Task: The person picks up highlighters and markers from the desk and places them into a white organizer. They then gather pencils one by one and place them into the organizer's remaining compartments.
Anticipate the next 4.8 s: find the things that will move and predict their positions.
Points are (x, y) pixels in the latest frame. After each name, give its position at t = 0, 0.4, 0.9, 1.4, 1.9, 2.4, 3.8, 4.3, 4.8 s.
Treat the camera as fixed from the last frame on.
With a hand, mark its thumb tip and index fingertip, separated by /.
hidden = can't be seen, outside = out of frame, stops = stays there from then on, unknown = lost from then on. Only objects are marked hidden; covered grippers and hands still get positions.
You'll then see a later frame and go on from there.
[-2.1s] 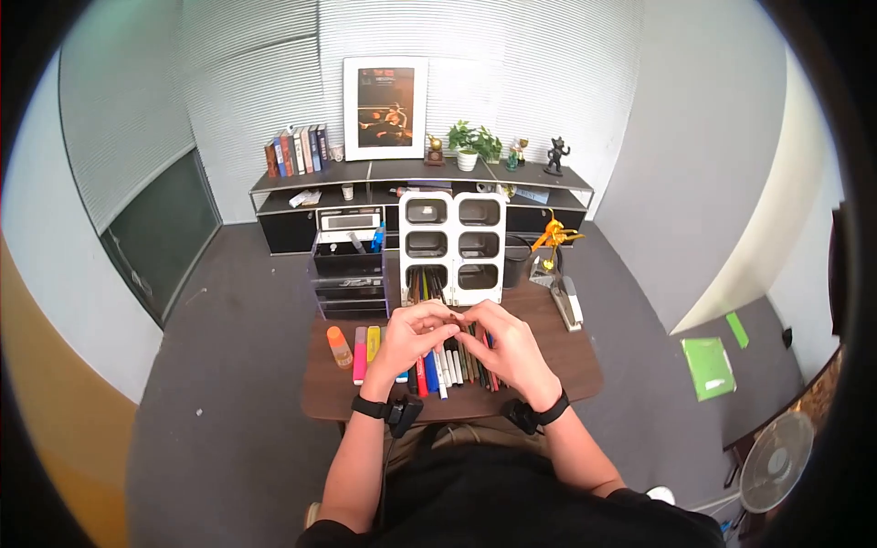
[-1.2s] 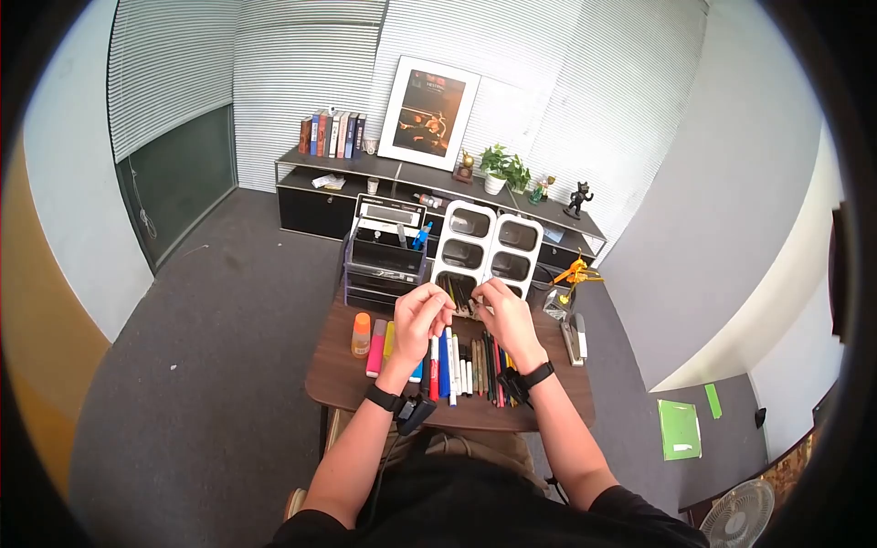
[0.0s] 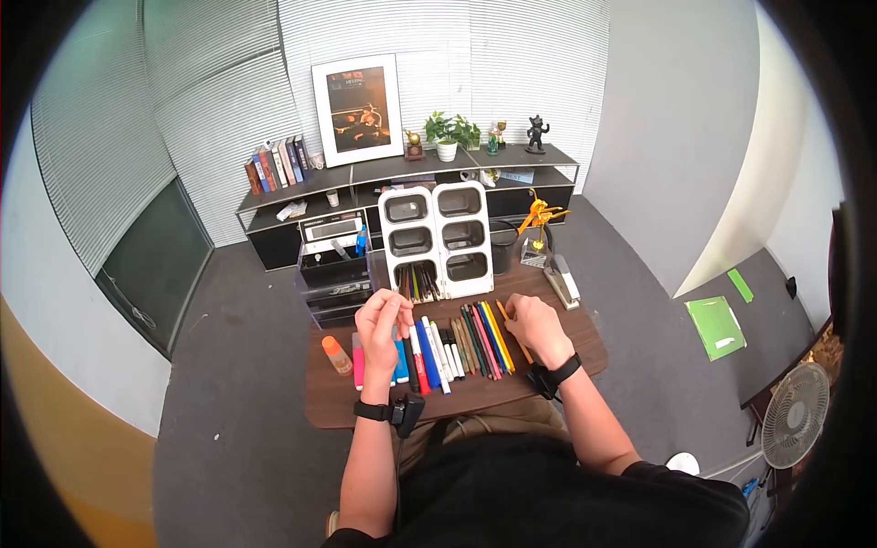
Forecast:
orange pencil: (514, 332) (478, 303) (470, 305) (406, 281) (398, 283) stops
golden yellow pencil: (500, 337) (500, 337) (500, 337) (500, 337) (500, 337) (508, 335) (432, 274) stops
left hand: (392, 297)/(406, 308) (431, 312)/(442, 308) (430, 311)/(439, 306) (360, 299)/(384, 321) (362, 300)/(384, 322) (368, 300)/(389, 324) stops
right hand: (508, 320)/(516, 313) (483, 311)/(486, 297) (472, 314)/(470, 301) (409, 289)/(405, 280) (475, 288)/(476, 281) (504, 324)/(516, 317) (445, 285)/(443, 278) (459, 296)/(462, 287) (500, 322)/(512, 313)

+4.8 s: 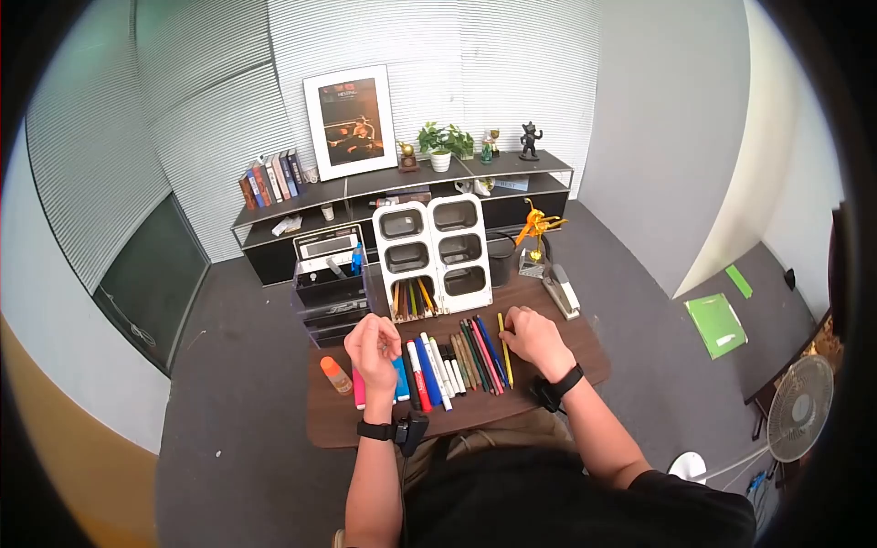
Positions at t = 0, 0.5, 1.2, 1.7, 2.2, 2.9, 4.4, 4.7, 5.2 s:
yellow pencil: (506, 349) (514, 340) (427, 284) (421, 303) (423, 300) (417, 296) stops
dark blue pencil: (493, 349) (493, 349) (493, 349) (493, 349) (493, 349) (493, 349) (432, 288) (410, 297) (401, 303)
right hand: (500, 335)/(512, 325) (504, 327)/(509, 294) (454, 296)/(455, 288) (435, 316)/(438, 310) (435, 317)/(427, 308) (469, 306)/(470, 300) (458, 279)/(456, 260) (421, 301)/(420, 294) (449, 309)/(449, 301)

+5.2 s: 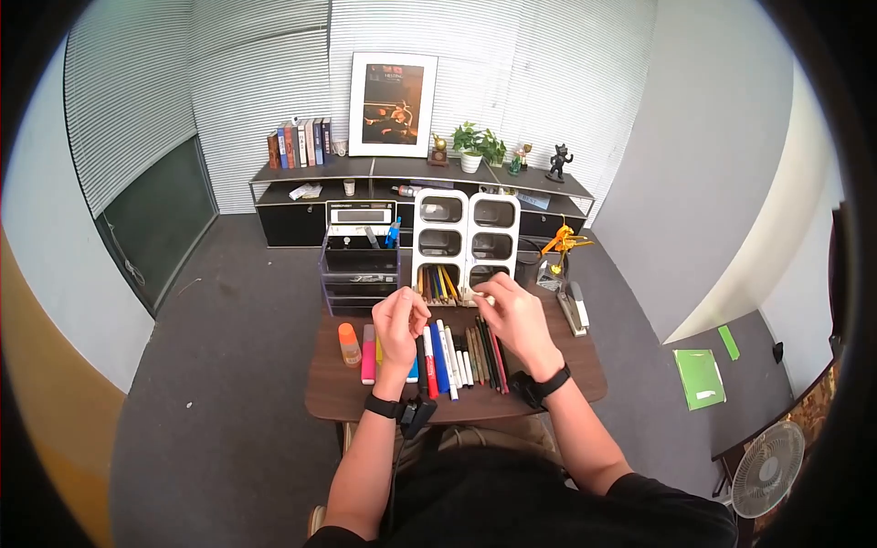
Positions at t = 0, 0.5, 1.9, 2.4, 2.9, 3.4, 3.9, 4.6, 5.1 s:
dark brown pencil: (502, 360) (511, 348) (445, 288) (437, 291) hidden hidden hidden hidden hidden
pink-red pencil: (497, 360) (497, 360) (497, 360) (497, 360) (497, 360) (497, 360) (515, 317) (434, 281) (427, 282)
right hand: (477, 300)/(479, 293) (509, 341)/(519, 334) (458, 297)/(453, 285) (446, 308)/(442, 298) (469, 306)/(470, 296) (503, 338)/(515, 325) (520, 326)/(522, 307) (445, 291)/(444, 283) (458, 287)/(454, 278)

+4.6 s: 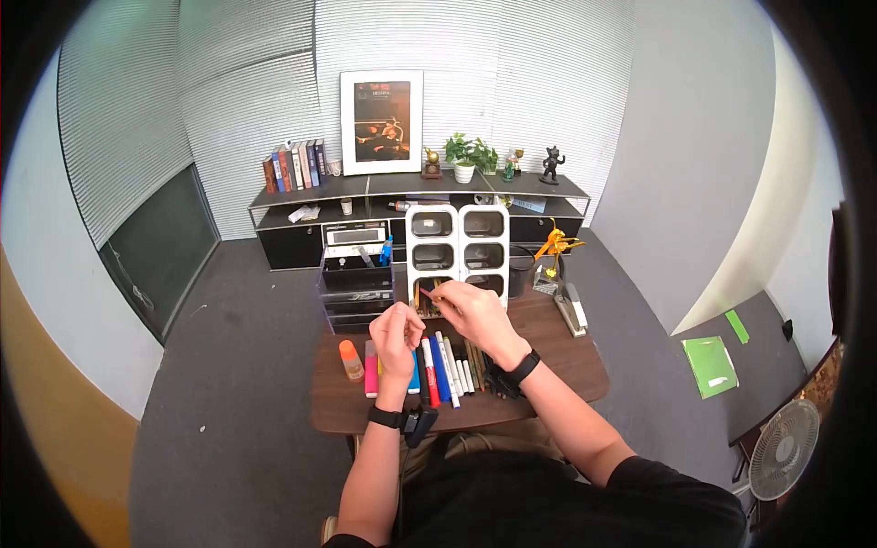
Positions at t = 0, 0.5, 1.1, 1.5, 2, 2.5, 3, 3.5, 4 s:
dark gray pencil: (497, 361) (497, 361) (497, 361) (507, 336) (519, 295) (438, 301) (431, 298) hidden hidden
right hand: (439, 303)/(437, 296) (451, 299)/(446, 290) (504, 346)/(506, 325) (509, 344)/(507, 323) (522, 299)/(525, 276) (447, 305)/(446, 297) (442, 311)/(437, 299) (445, 285)/(434, 272) (446, 285)/(434, 270)

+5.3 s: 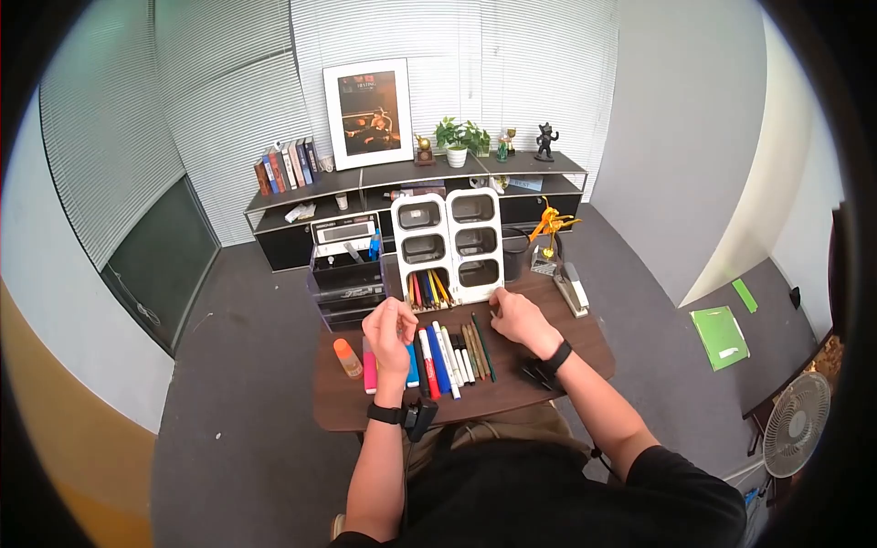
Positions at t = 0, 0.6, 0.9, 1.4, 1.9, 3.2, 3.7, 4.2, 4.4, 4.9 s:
black pencil: (495, 315) (498, 275) (458, 289) hidden hidden hidden hidden hidden hidden hidden
dark green pencil: (484, 348) (484, 348) (484, 348) (484, 348) (484, 348) (447, 298) (443, 299) hidden hidden hidden
olive gold pen: (478, 351) (478, 351) (478, 351) (478, 351) (478, 351) (478, 351) (478, 351) (478, 351) (478, 351) (491, 288)
right hand: (495, 315)/(493, 303) (503, 275)/(506, 267) (468, 303)/(469, 296) (476, 304)/(469, 293) (490, 320)/(484, 314) (462, 307)/(461, 298) (465, 313)/(464, 305) (484, 330)/(484, 320) (483, 328)/(481, 316) (496, 300)/(495, 292)

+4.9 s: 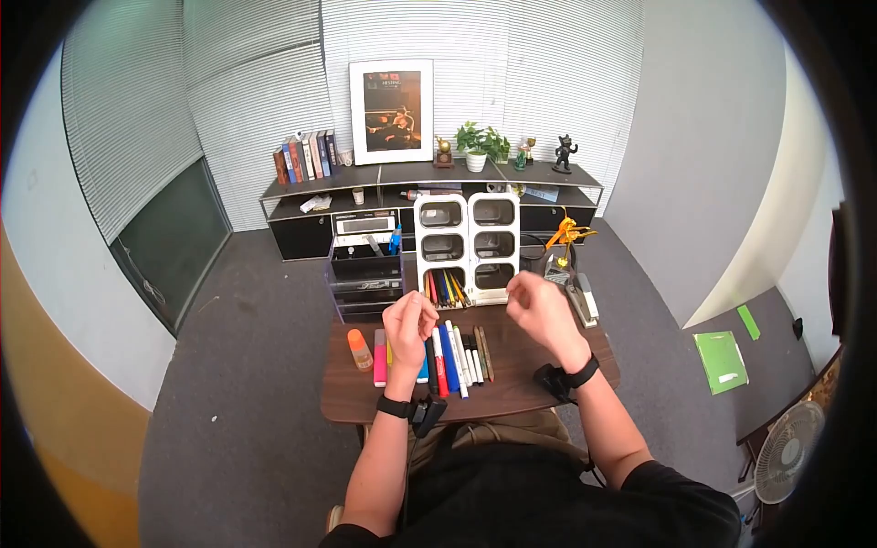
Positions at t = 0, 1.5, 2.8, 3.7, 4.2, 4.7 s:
olive gold pen: (508, 290) (482, 279) stops
bronze pen: (486, 353) (500, 355) (492, 288) (487, 280) stops
gray pen: (481, 355) (481, 355) (481, 355) (481, 355) (498, 356) (503, 328)
right hand: (511, 304)/(511, 295) (492, 336)/(490, 323) (499, 298)/(499, 288) (486, 324)/(484, 320) (490, 333)/(493, 324) (503, 331)/(505, 325)

